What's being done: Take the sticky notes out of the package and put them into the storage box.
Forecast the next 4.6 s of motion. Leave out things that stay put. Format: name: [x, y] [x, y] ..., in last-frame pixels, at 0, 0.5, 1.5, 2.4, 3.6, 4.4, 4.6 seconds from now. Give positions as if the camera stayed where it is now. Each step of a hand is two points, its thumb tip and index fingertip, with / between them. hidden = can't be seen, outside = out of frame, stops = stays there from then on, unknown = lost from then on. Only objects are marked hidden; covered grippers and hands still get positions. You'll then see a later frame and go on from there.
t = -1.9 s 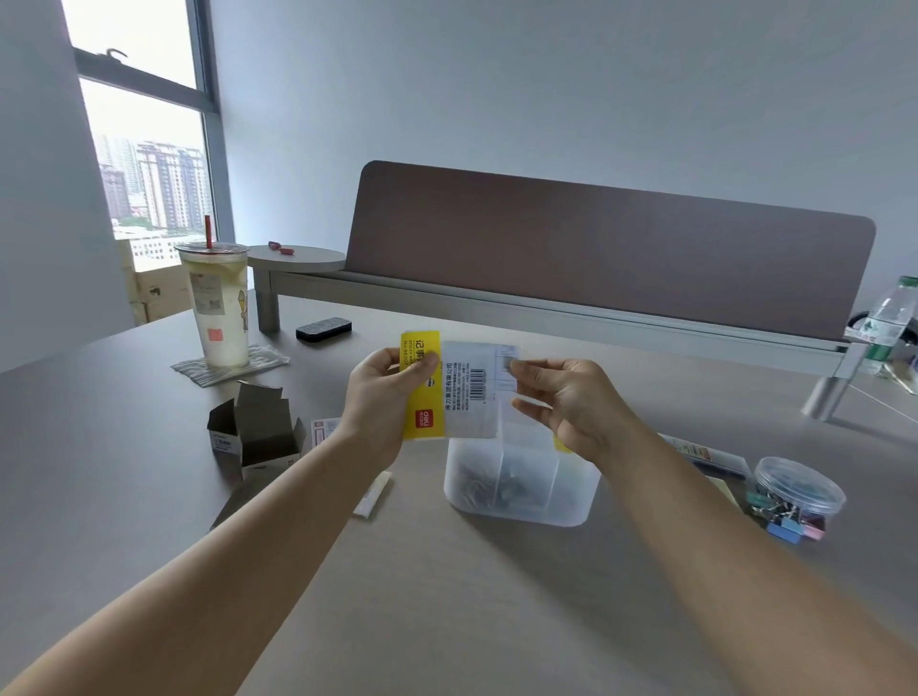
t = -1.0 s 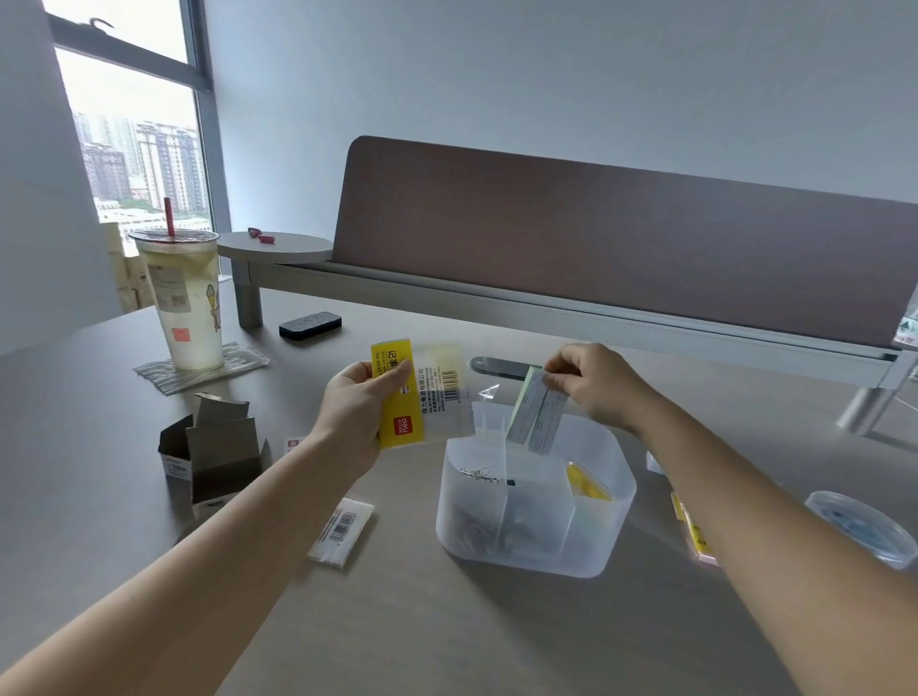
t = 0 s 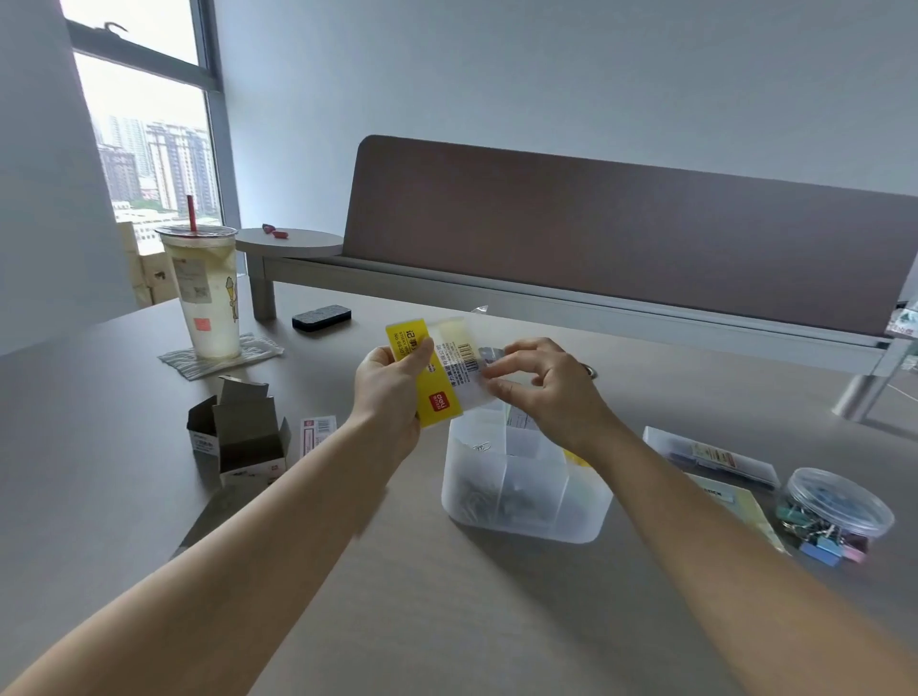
clear sticky-note wrapper with yellow header: [439, 369] [449, 367] [416, 361] [389, 438] [331, 530] stops
clear sticky-note wrapper with yellow header: [737, 507] [737, 507] [737, 507] [737, 507] [737, 507] [707, 531] [719, 563]
narrow pastel sticky-note pads: [468, 392] [479, 390] [543, 387] [527, 410] stops
left hand: [430, 338]/[433, 342] [436, 335]/[441, 337] [405, 338]/[408, 339] [385, 398]/[368, 397] [441, 629]/[413, 472] outside/[591, 553] outside/[589, 554]
right hand: [480, 375]/[476, 363] [484, 375]/[482, 381] [554, 346]/[554, 354] [540, 433]/[541, 392] [566, 614]/[569, 550] [699, 555]/[699, 509] [714, 573]/[699, 543]

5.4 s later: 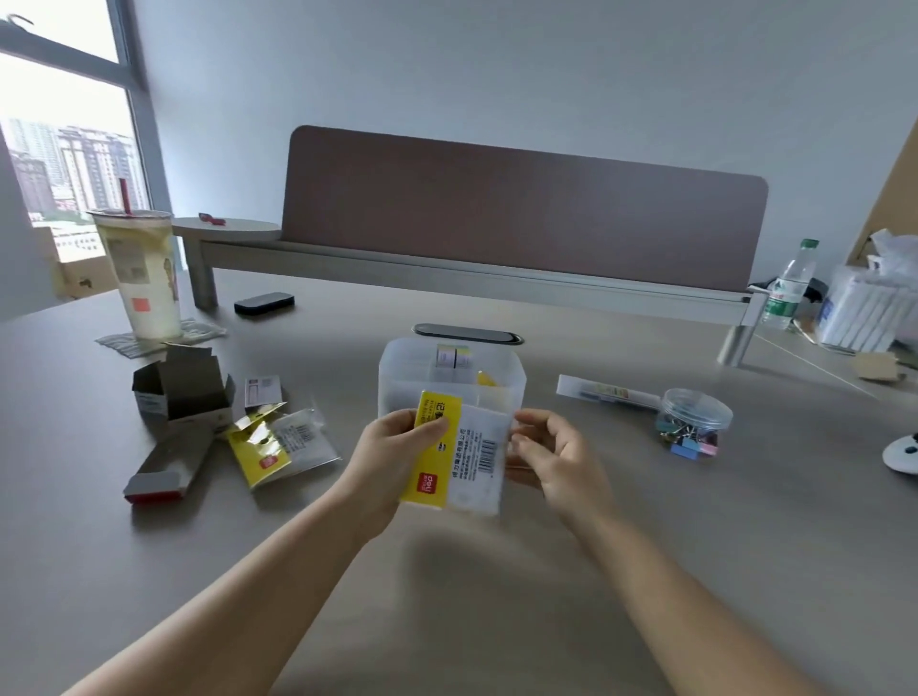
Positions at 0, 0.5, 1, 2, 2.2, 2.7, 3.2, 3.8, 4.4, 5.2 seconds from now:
clear sticky-note wrapper with yellow header: [458, 453] [429, 458] [421, 448] [411, 426] [390, 403] [356, 363] [353, 353] [358, 347] [369, 344] [370, 331]
narrow pastel sticky-note pads: [483, 432] [455, 439] [444, 426] [432, 400] [425, 377] [463, 319] [453, 353] [463, 355] stops
narrow pastel sticky-note pads: [475, 488] [443, 493] [438, 482] [434, 454] [413, 429] [376, 389] [371, 378] [385, 366] [401, 362] [434, 331]
left hand: [448, 419]/[457, 418] [420, 417]/[429, 420] [412, 409]/[418, 410] [390, 394]/[403, 390] [369, 370]/[382, 369] [339, 330]/[344, 338] [336, 324]/[342, 332] [339, 324]/[338, 330] [352, 324]/[351, 320] [351, 312]/[350, 311]
right hand: [509, 431]/[505, 413] [477, 425]/[473, 426] [446, 431]/[470, 426] [440, 395]/[438, 403] [450, 369]/[454, 375] [490, 286]/[485, 300] [449, 325]/[453, 335] [435, 320]/[438, 315] [407, 342]/[410, 336] [451, 316]/[449, 323]

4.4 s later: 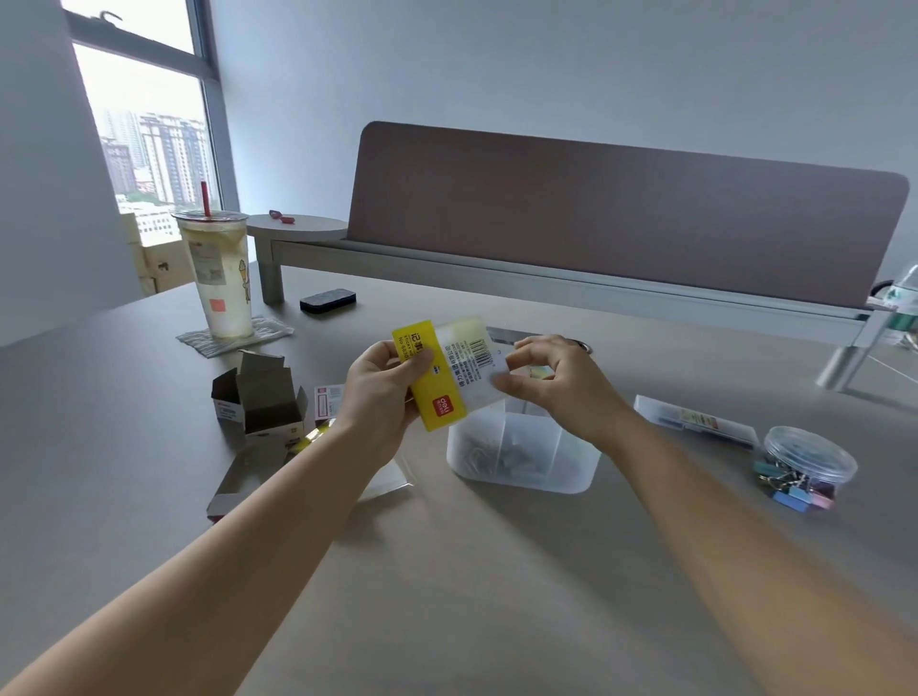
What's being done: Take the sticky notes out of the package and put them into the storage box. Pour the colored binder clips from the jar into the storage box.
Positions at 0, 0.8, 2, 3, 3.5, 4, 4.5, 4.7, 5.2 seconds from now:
clear sticky-note wrapper with yellow header: [448, 372] [448, 356] [423, 359] [365, 435] [393, 460] stops
narrow pastel sticky-note pads: [479, 390] [515, 357] [534, 360] [520, 371] stops
clear round plastic jar: [802, 469] [802, 469] [802, 469] [802, 469] [802, 469] [802, 469] [802, 469] [788, 476] [692, 501]
clear round jar lid: [809, 451] [809, 451] [809, 451] [809, 451] [809, 451] [809, 451] [809, 451] [797, 453] [705, 479]
colored binder clips: [796, 485] [796, 485] [796, 485] [796, 485] [796, 485] [796, 485] [796, 485] [781, 486] [684, 517]
left hand: [429, 348]/[429, 344] [427, 333]/[427, 333] [402, 335]/[404, 335] [351, 396]/[326, 374] [384, 418]/[361, 380] [580, 611]/[557, 510] [616, 617]/[568, 485] [616, 612]/[568, 483] [620, 586]/[582, 467]
right hand: [488, 371]/[489, 362] [534, 341]/[533, 350] [538, 327]/[536, 333] [507, 511]/[500, 465] [494, 533]/[497, 485] [668, 548]/[674, 504] [758, 492]/[825, 443] [755, 494]/[806, 459] [674, 514]/[724, 448]

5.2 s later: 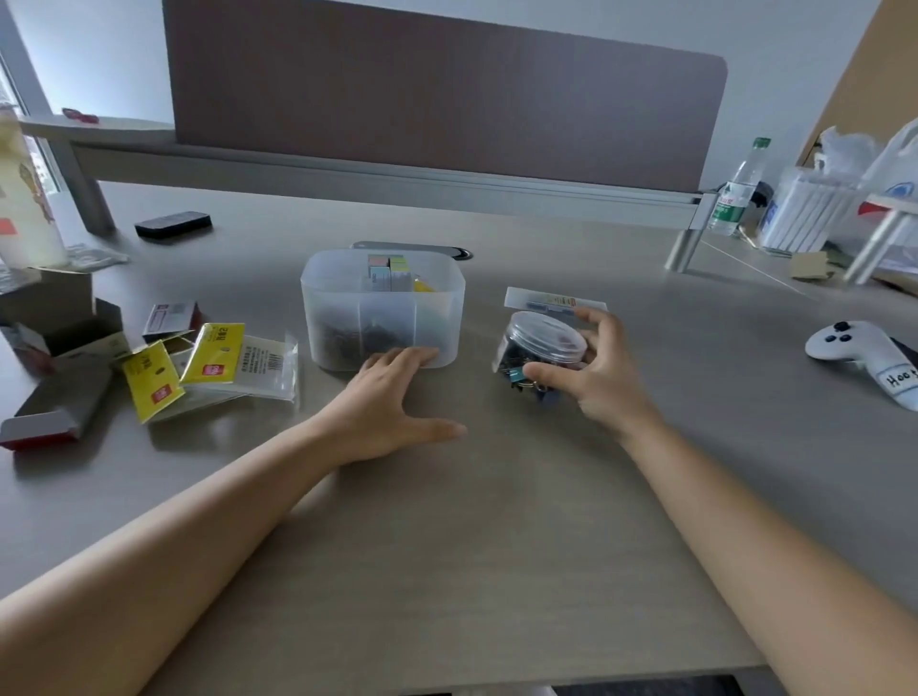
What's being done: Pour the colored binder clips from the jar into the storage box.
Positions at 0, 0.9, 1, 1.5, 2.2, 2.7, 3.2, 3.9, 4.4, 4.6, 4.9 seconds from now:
clear round plastic jar: [538, 357] [387, 364] [386, 364] [373, 357] [375, 370] [367, 360] [390, 317] [400, 195] [409, 211] [413, 214] [423, 220]
clear round jar lid: [546, 334] [406, 333] [407, 330] [394, 335] [415, 331] [484, 399] stops
colored binder clips: [531, 372] [381, 381] [379, 381] [363, 373] [372, 376] [364, 365] [389, 321] [401, 199] [409, 218] [416, 220] [423, 228]
left hand: [472, 434]/[442, 343] [399, 421]/[411, 359] [393, 421]/[410, 358] [379, 409]/[385, 341] [386, 423]/[386, 337] [371, 411]/[373, 329] [407, 366]/[408, 297] [396, 188]/[405, 167] [399, 218]/[406, 182] [402, 218]/[411, 189] [409, 230]/[420, 192]
right hand: [521, 369]/[564, 307] [374, 358]/[398, 292] [385, 361]/[391, 295] [374, 376]/[387, 289] [401, 374]/[410, 295] [465, 430]/[469, 364] [432, 293]/[426, 282] [450, 214]/[446, 216] [447, 228]/[439, 242] [442, 210]/[443, 213] [436, 228]/[437, 213]

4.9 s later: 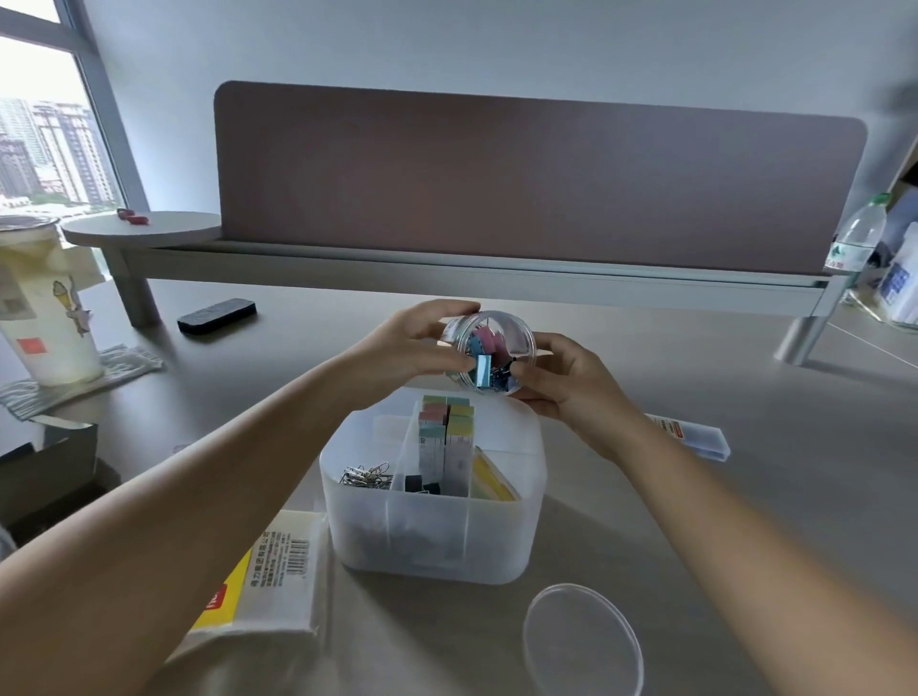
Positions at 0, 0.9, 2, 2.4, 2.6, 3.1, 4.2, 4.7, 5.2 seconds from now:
clear round plastic jar: [489, 350] [493, 349] [495, 352] [491, 350] [490, 349] [498, 347] [489, 360] [393, 603] outside
clear round jar lid: [582, 644] [582, 644] [582, 644] [582, 644] [582, 644] [582, 644] [582, 644] [581, 637] [403, 682]
colored binder clips: [489, 360] [497, 374] [503, 388] [498, 417] [500, 422] [503, 442] stops
left hand: [470, 360]/[485, 312] [477, 387]/[480, 306] [479, 393]/[472, 309] [476, 391]/[469, 308] [475, 390]/[469, 305] [478, 393]/[481, 308] [480, 359]/[456, 292] [349, 606]/[355, 587] outside
right hand: [506, 358]/[505, 334] [508, 373]/[525, 332] [507, 404]/[522, 339] [510, 388]/[521, 342] [511, 385]/[524, 341] [517, 377]/[534, 336] [520, 385]/[523, 343] [554, 672]/[557, 577] outside/[369, 642]

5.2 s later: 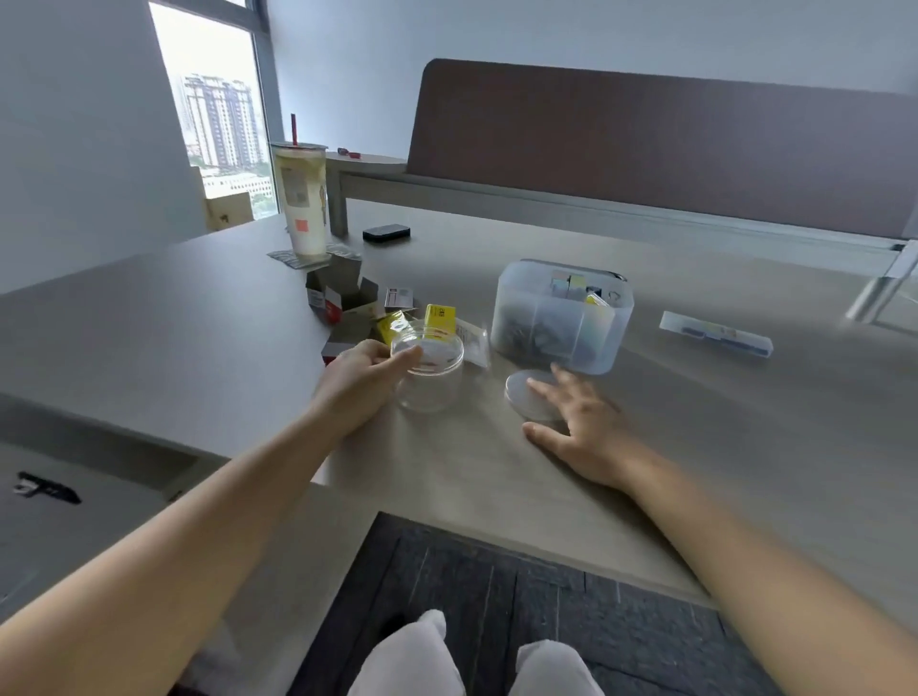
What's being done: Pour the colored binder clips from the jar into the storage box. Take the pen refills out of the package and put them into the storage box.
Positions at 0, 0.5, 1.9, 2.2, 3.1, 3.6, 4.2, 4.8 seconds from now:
clear round plastic jar: [429, 369] [386, 352] [362, 326] stops
clear round jar lid: [536, 395] [486, 382] [410, 336] stops
translucent divided storage box: [561, 317] [561, 317] [561, 317] [565, 312] [586, 299] [584, 306] [593, 304] [592, 306]
pack of multicolored index tabs: [597, 306] [597, 306] [597, 306] [606, 298] [623, 313] [624, 326] [633, 322] [625, 332]
left hand: [425, 343]/[405, 358] [412, 374]/[365, 301] [522, 333]/[494, 263] [555, 318]/[501, 251] [580, 332]/[528, 237] [562, 350]/[534, 255] [567, 344]/[542, 258] [566, 348]/[541, 261]
right hand: [519, 421]/[523, 366] [482, 420]/[483, 371] [604, 338]/[613, 308] [613, 334]/[622, 308] [617, 342]/[621, 336] [618, 357]/[624, 327] [624, 344]/[641, 317] [624, 335]/[620, 331]

